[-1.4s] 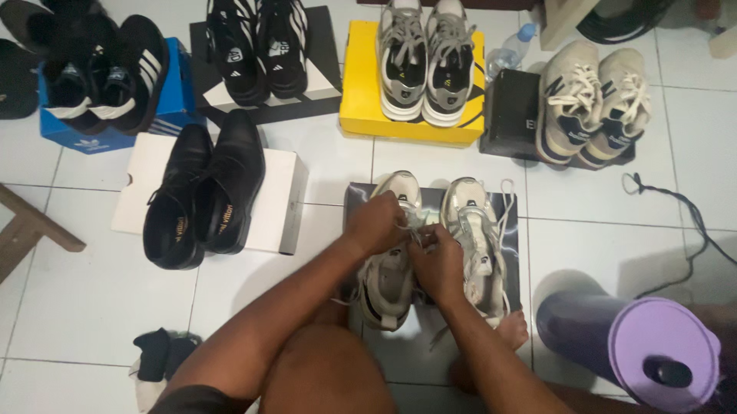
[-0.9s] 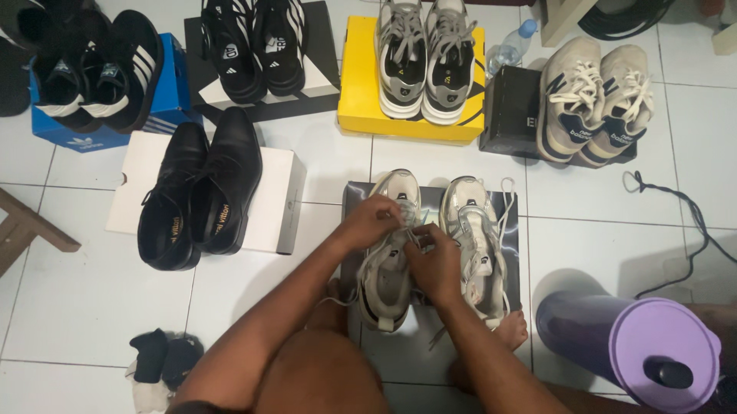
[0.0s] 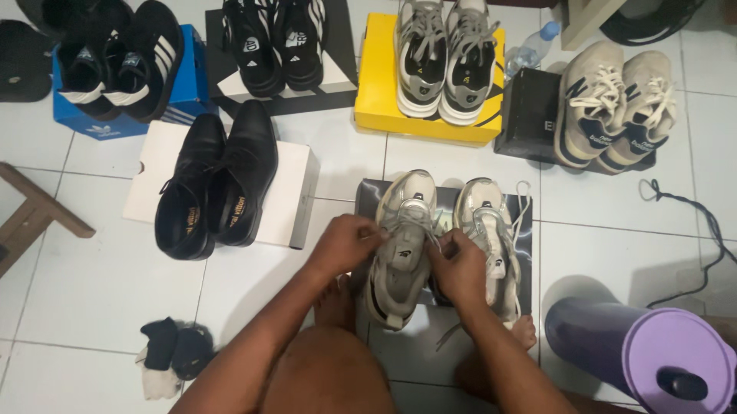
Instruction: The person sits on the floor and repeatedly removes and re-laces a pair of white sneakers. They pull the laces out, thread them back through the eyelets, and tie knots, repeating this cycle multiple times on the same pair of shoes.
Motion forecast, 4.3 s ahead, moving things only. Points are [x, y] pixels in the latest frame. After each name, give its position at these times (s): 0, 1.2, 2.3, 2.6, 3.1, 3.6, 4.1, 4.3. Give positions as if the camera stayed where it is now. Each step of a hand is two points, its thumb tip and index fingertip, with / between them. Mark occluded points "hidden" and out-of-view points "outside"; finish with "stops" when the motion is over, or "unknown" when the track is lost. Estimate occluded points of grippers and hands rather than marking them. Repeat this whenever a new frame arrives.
left hand: [386, 238]/[379, 237] [341, 227]/[333, 235] [401, 241]/[399, 240] [399, 241]/[395, 239] [395, 238]/[394, 234] [391, 233]/[390, 228] [393, 234]/[392, 229] [374, 210]/[377, 210]
right hand: [429, 246]/[440, 250] [719, 240]/[707, 233] [417, 233]/[424, 235] [417, 238]/[420, 234] [416, 238]/[416, 235] [412, 233]/[410, 230] [406, 230]/[410, 222] [406, 246]/[419, 217]

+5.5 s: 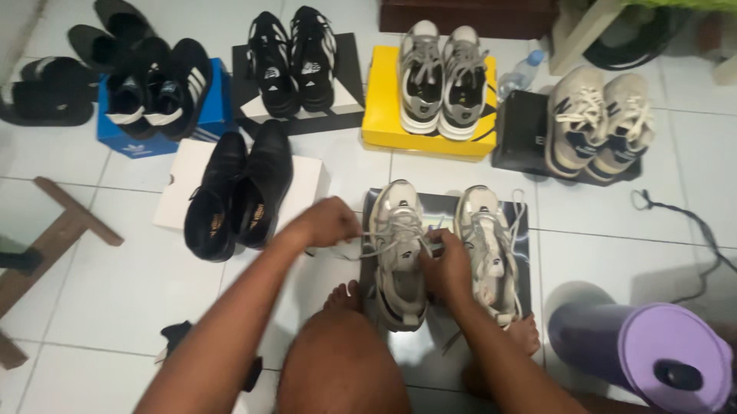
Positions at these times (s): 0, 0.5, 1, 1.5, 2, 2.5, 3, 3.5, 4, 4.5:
off-white shoelace: [395, 231] [384, 227] [412, 218] [418, 220] [420, 219] [410, 217] [407, 220] [407, 221] stops
left hand: [359, 230]/[353, 235] [267, 218]/[293, 175] [401, 218]/[405, 220] [403, 226]/[403, 224] [408, 236]/[408, 229] [403, 229]/[404, 226] [402, 227]/[402, 222] [406, 232]/[408, 220] [405, 231]/[406, 223] [407, 255]/[389, 208]
right hand: [420, 254]/[429, 238] [409, 240]/[408, 226] [424, 235]/[422, 231] [422, 231]/[422, 226] [424, 230]/[422, 223] [422, 229]/[421, 222] [418, 229]/[416, 226] [421, 231]/[418, 226] [418, 235]/[418, 230] [621, 220]/[613, 217]

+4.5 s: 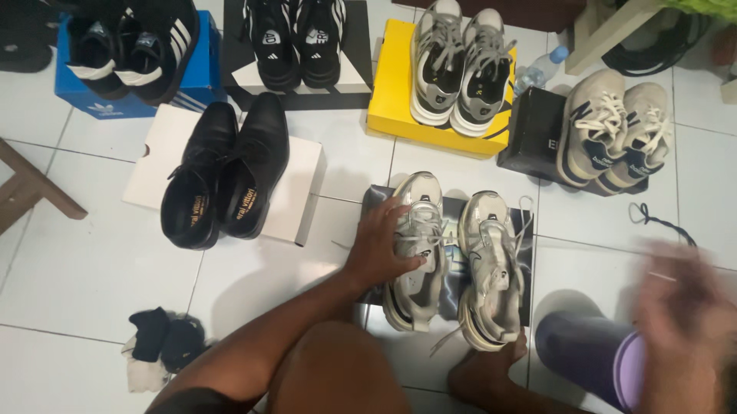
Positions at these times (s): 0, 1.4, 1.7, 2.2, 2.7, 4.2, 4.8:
off-white shoelace: [424, 229] [423, 224] [422, 225] [422, 229] [411, 223] [416, 215] [427, 222]
left hand: [422, 262]/[407, 210] [362, 227]/[353, 226] [398, 237]/[393, 222] [380, 226]/[380, 228] [375, 228]/[376, 216] [405, 199]/[410, 196] [424, 217]/[424, 218]
right hand: [658, 255]/[648, 250] [471, 245]/[477, 261] [467, 256]/[468, 265] [482, 261]/[482, 271] [601, 259]/[606, 228] [433, 243]/[435, 230] [442, 243]/[439, 231]

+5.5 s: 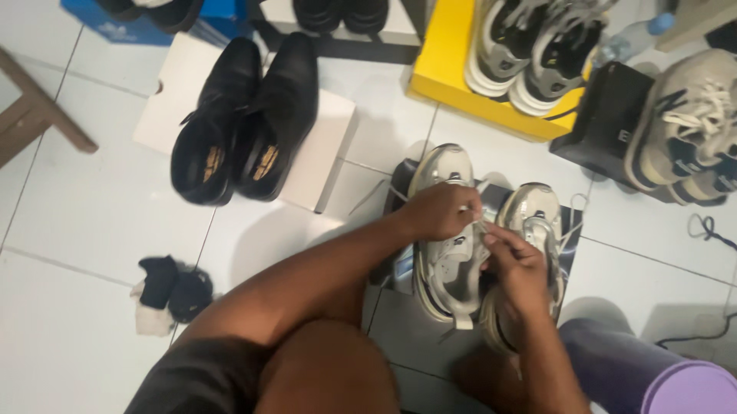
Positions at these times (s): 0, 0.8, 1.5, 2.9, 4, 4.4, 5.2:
white and silver sneaker: [444, 241] [440, 242] [443, 242] [462, 252] [468, 246] [483, 272] [473, 259]
off-white shoelace: [476, 220] [478, 218] [475, 224] [475, 233] [480, 228] [520, 264] [508, 208]
left hand: [475, 215]/[475, 213] [472, 211]/[470, 210] [473, 222]/[476, 218] [457, 271]/[462, 221] [420, 222]/[419, 229] [522, 192]/[517, 207] [524, 173]/[521, 173]
right hand: [488, 241]/[485, 228] [488, 239]/[483, 231] [482, 241]/[483, 230] [494, 263]/[514, 238] [484, 265]/[499, 269] [554, 251]/[559, 222] [573, 146]/[577, 157]

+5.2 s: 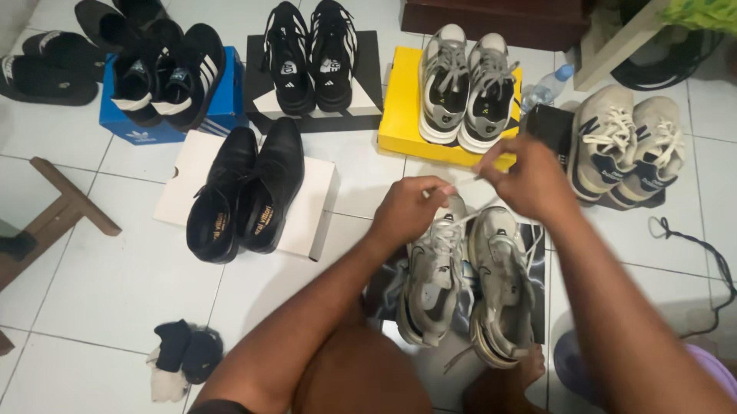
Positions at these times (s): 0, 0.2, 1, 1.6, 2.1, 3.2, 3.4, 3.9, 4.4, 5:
white and silver sneaker: [433, 270] [430, 266] [431, 262] [429, 263] [430, 264] [430, 265] [430, 266] [423, 262] [425, 264] [419, 262]
off-white shoelace: [444, 220] [446, 220] [441, 234] [431, 234] [430, 233] [428, 236] [428, 241] [430, 239] [435, 247] [430, 243]
left hand: [447, 190]/[449, 191] [445, 195]/[446, 199] [425, 267]/[420, 244] [418, 261]/[413, 248] [418, 263]/[413, 249] [420, 268]/[415, 253] [427, 269]/[415, 255] [410, 257]/[401, 261] [254, 368]/[255, 362] [406, 269]/[403, 250]
right hand: [478, 164]/[485, 172] [453, 190]/[457, 203] [481, 204]/[476, 209] [433, 234]/[440, 241] [434, 236]/[440, 240] [439, 247]/[434, 244] [439, 254]/[432, 247] [432, 279]/[447, 249] [438, 279]/[460, 264] [462, 279]/[465, 290]

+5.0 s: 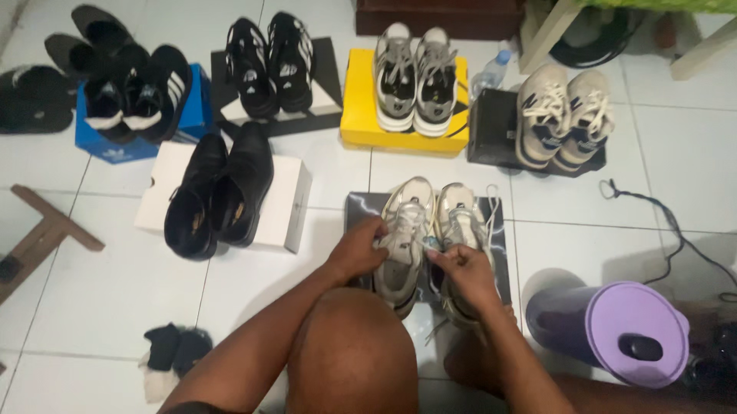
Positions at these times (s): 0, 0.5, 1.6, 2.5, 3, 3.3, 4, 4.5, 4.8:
white and silver sneaker: [402, 246] [403, 233] [400, 232] [395, 232] [396, 228] [396, 228] [397, 232] stops
off-white shoelace: [408, 224] [412, 215] [404, 211] [395, 214] [397, 210] [399, 212] [391, 214] [386, 214] [400, 213]
left hand: [388, 250]/[384, 233] [379, 229]/[370, 234] [385, 237]/[378, 224] [383, 224]/[382, 220] [382, 225]/[384, 216] [383, 225]/[384, 217] [258, 234]/[262, 231] [319, 259]/[319, 245] [387, 246]/[380, 217]
right hand: [441, 254]/[445, 265] [436, 240]/[447, 259] [605, 204]/[590, 199] [397, 227]/[401, 232] [391, 225]/[401, 231] [394, 223]/[396, 228] [407, 259]/[441, 233] [403, 260]/[424, 242] [404, 250]/[424, 228]

